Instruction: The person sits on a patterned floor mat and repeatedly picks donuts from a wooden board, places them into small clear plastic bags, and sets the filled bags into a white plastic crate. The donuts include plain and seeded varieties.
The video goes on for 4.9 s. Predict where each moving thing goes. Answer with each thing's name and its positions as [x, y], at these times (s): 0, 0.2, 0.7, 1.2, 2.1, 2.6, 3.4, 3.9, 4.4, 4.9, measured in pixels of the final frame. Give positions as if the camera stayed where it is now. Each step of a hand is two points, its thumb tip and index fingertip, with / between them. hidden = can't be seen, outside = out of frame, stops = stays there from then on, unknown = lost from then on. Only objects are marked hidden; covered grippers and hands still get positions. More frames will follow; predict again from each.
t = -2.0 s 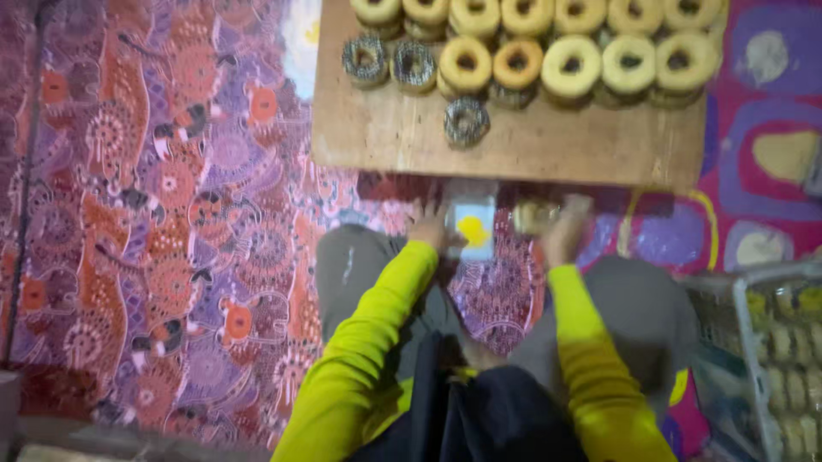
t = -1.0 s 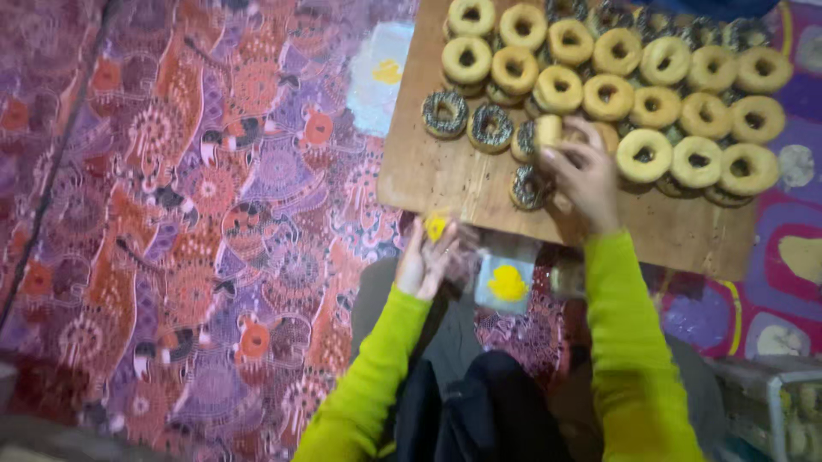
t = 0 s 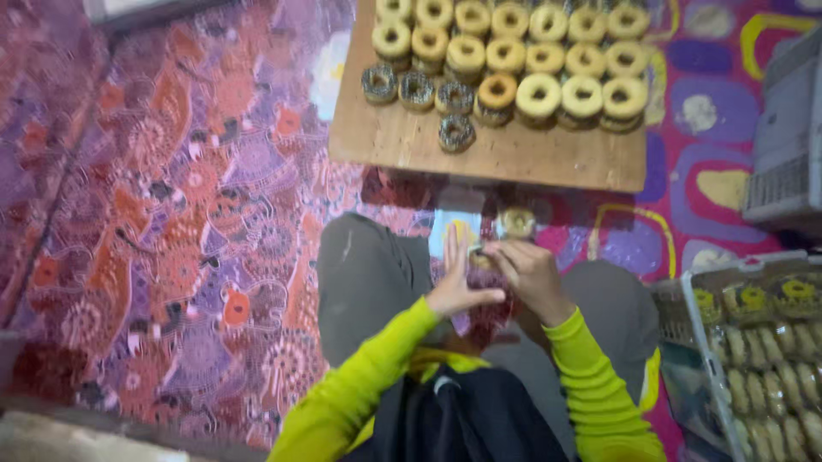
sprinkled donut: [485, 257] [475, 317] [467, 323] [372, 271] [518, 223] stops
sprinkled donut: [456, 132] [456, 132] [456, 132] [456, 132] [456, 132] [454, 139] [461, 225] [472, 322] [456, 339] [446, 353]
clear plastic bag with yellow logo: [475, 250] [475, 306] [467, 320] [372, 272] [518, 223] stops
clear plastic bag with yellow logo: hidden hidden hidden hidden [456, 253] [402, 212] [455, 212] [474, 317] [457, 332] [450, 344]
left hand: [474, 254]/[480, 242] [464, 272]/[476, 273] [452, 306]/[472, 295] [358, 296]/[354, 291] [447, 256]/[436, 218] [383, 198]/[403, 194] [463, 211]/[465, 203] [467, 289]/[473, 285] [450, 307]/[455, 301] [440, 316]/[446, 309]
right hand: [494, 256]/[490, 246] [487, 277]/[484, 261] [460, 316]/[458, 308] [393, 286]/[391, 286] [439, 227]/[445, 226] [444, 172]/[489, 126] [472, 235]/[505, 201] [497, 275]/[494, 259] [477, 285]/[478, 269] [497, 280]/[486, 261]

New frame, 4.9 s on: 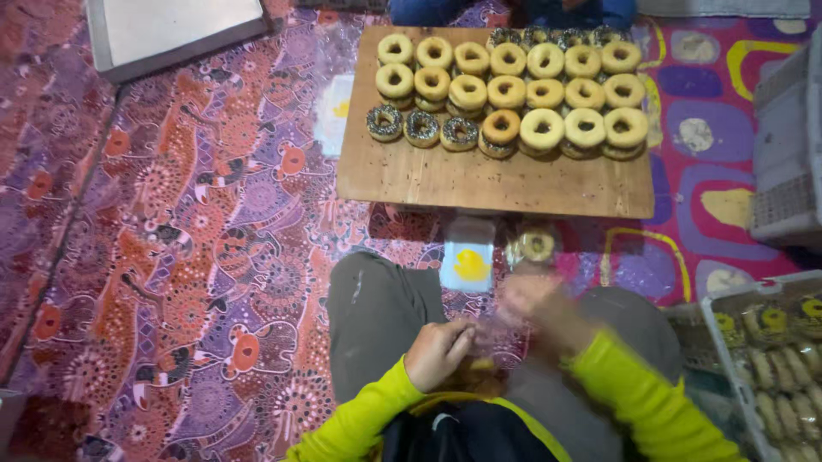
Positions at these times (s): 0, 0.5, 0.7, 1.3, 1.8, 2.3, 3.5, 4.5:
bagged donut: hidden hidden hidden hidden [512, 244] [564, 289] hidden hidden
sprinkled donut: [534, 245] [534, 245] [534, 245] [619, 304] [717, 372] hidden hidden hidden
sprinkled donut: [478, 372] [446, 350] [402, 286] [535, 237] [741, 350] hidden hidden hidden
clear plastic bag with yellow logo: [534, 245] [534, 245] [534, 245] [619, 304] [717, 372] hidden hidden hidden
clear plastic bag with yellow logo: [480, 362] [442, 359] [396, 293] [527, 244] [709, 359] hidden hidden hidden
clear plastic bag with yellow logo: hidden hidden hidden hidden hidden hidden [465, 253] [360, 230]
left hand: [468, 333]/[473, 326] [422, 307]/[433, 302] [368, 289]/[372, 290] [510, 251]/[499, 237] [487, 256]/[470, 247] [535, 295]/[529, 288] [463, 235]/[436, 218] [337, 218]/[352, 211]
right hand: [523, 294]/[510, 275] [441, 329]/[434, 321] [414, 285]/[407, 285] [524, 251]/[526, 249] [694, 386]/[700, 352] [666, 377]/[706, 347] [475, 218]/[486, 224] [379, 142]/[392, 79]

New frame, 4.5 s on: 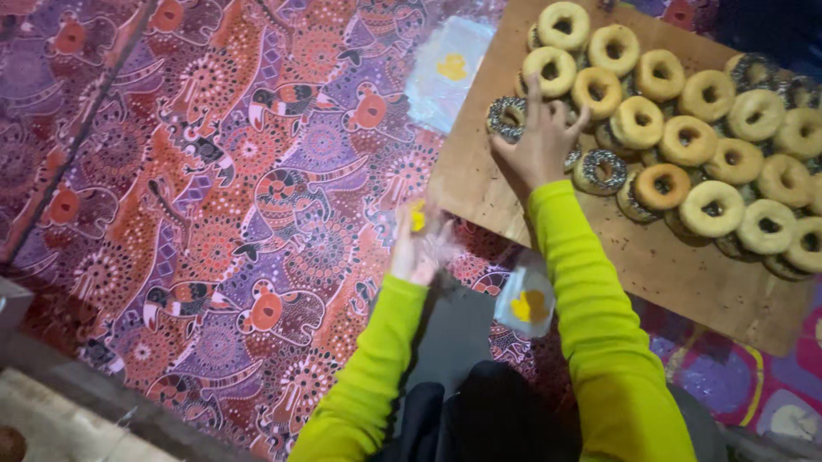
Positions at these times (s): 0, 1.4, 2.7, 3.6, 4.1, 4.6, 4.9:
sprinkled donut: [509, 119] outside [581, 310] stops
sprinkled donut: [574, 149] [574, 149] [574, 149] [573, 210] [577, 323] outside [553, 422]
clear plastic bag with yellow logo: [424, 231] [550, 453] [581, 310] stops
clear plastic bag with yellow logo: hidden hidden [510, 302] [463, 230] [570, 305] outside [555, 419]
left hand: [403, 212]/[422, 206] [569, 461]/[581, 446] [502, 309]/[499, 262] [442, 217]/[470, 205] [562, 298]/[555, 277] [591, 423]/[599, 420] outside
right hand: [491, 144]/[549, 73] [651, 429]/[664, 393] [514, 276]/[519, 271] [544, 228]/[632, 163] [587, 353]/[682, 327] [630, 455]/[637, 438] outside/[583, 452]

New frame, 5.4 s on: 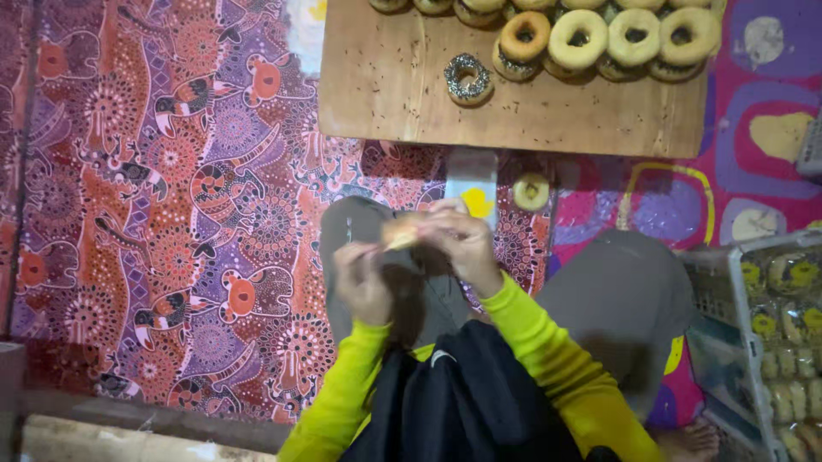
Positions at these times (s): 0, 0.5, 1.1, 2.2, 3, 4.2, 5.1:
sprinkled donut: [403, 232] [543, 187] [543, 191] [543, 191] [543, 191] [543, 191] hidden
pale donut with sprinkles: [578, 38] [578, 38] [578, 38] [499, 201] [494, 230] [383, 270] [550, 185]
clear plastic bag with yellow logo: [403, 232] [543, 187] [543, 191] [543, 191] [543, 191] [543, 191] hidden
clear plastic bag with yellow logo: hidden [468, 194] [455, 195] [487, 169] [493, 226] [382, 271] [550, 185]
left hand: [374, 259]/[375, 258] [457, 214]/[444, 188] [446, 184]/[424, 163] [477, 164]/[489, 159] [485, 218]/[482, 195] [372, 287]/[364, 279] [452, 199]/[424, 172]
right hand: [434, 243]/[427, 242] [532, 184]/[554, 175] [454, 195]/[460, 193] [524, 223]/[520, 188] [509, 210]/[500, 200] [400, 270]/[407, 271] [448, 197]/[453, 183]

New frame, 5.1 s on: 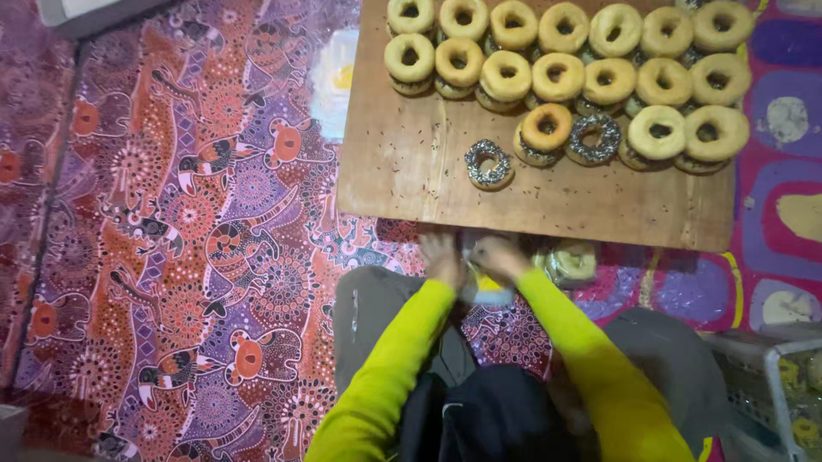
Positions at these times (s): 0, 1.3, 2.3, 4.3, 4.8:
golden-brown donut: [546, 127] [527, 305] [507, 412] outside hidden
clear plastic bag with yellow logo: [480, 272] [515, 303] [507, 409] outside hidden
left hand: [468, 262]/[440, 232] [511, 293]/[525, 282] [496, 423]/[518, 396] [639, 399]/[647, 438] [398, 243]/[405, 244]
right hand: [465, 266]/[469, 249] [553, 312]/[557, 294] [498, 389]/[498, 378] outside [817, 388]/outside

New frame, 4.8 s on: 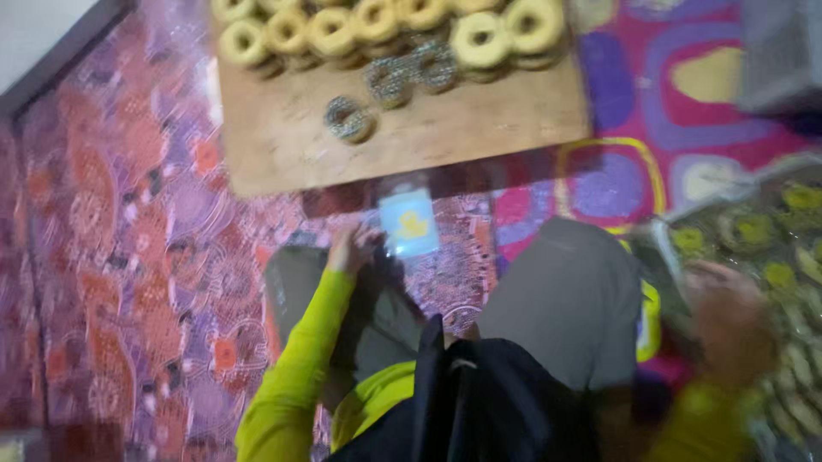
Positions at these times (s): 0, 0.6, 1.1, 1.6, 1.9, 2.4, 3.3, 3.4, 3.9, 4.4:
sprinkled donut: [348, 118] [348, 118] [348, 118] [376, 210] [399, 212] [417, 239] [385, 325] [359, 280] [463, 204] [488, 193]
clear plastic bag with yellow logo: [410, 222] [424, 225] [342, 218] [360, 190] [373, 202] [403, 241] [382, 325] [357, 281] [462, 204] [488, 193]
clear plastic bag with yellow logo: hidden hidden hidden hidden hidden hidden [399, 227] [399, 227] [399, 227] [418, 221]
left hand: [355, 220]/[366, 220] [425, 237]/[409, 196] [334, 208]/[358, 197] [342, 187]/[368, 168] [360, 197]/[387, 182] [410, 239]/[382, 203] [338, 287]/[353, 284] [318, 288]/[325, 287] [409, 252]/[392, 225] [428, 227]/[408, 190]
right hand: [751, 258]/[769, 235] [401, 202]/[409, 193] [356, 227]/[362, 190] [389, 234]/[435, 161] [398, 238]/[392, 190] [411, 227]/[401, 216] [381, 289]/[376, 292] [369, 265]/[366, 266] [463, 206]/[476, 194] [394, 197]/[399, 175]

